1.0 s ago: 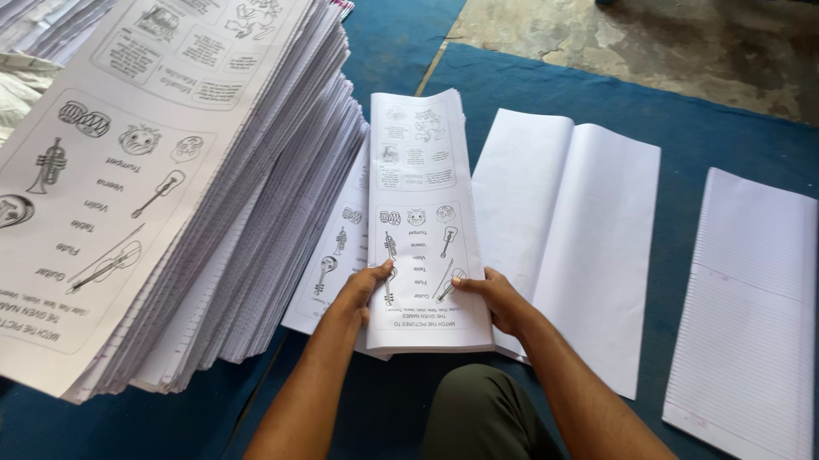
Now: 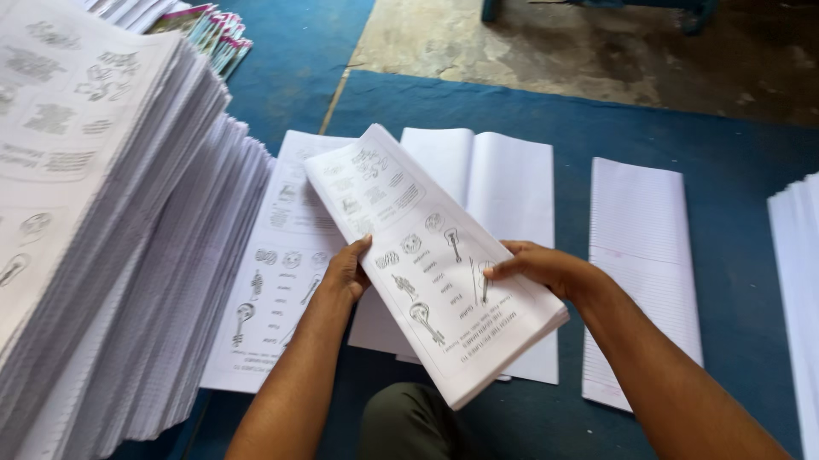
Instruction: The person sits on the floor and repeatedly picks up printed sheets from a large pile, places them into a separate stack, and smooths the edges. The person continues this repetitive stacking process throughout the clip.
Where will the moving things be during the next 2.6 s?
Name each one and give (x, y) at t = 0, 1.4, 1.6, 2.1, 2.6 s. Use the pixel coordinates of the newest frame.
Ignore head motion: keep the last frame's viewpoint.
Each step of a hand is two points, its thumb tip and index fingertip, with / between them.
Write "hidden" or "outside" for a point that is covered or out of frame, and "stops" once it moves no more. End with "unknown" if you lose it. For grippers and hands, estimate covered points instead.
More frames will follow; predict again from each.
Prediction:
bundle of folded printed sheets: (429, 256) (634, 233) (686, 233) outside outside
left hand: (370, 237)/(373, 240) (576, 171)/(560, 170) (623, 159)/(605, 159) (788, 173)/(757, 172) outside/(796, 205)
right hand: (487, 276)/(488, 251) (713, 304)/(700, 276) (774, 310)/(756, 281) outside outside

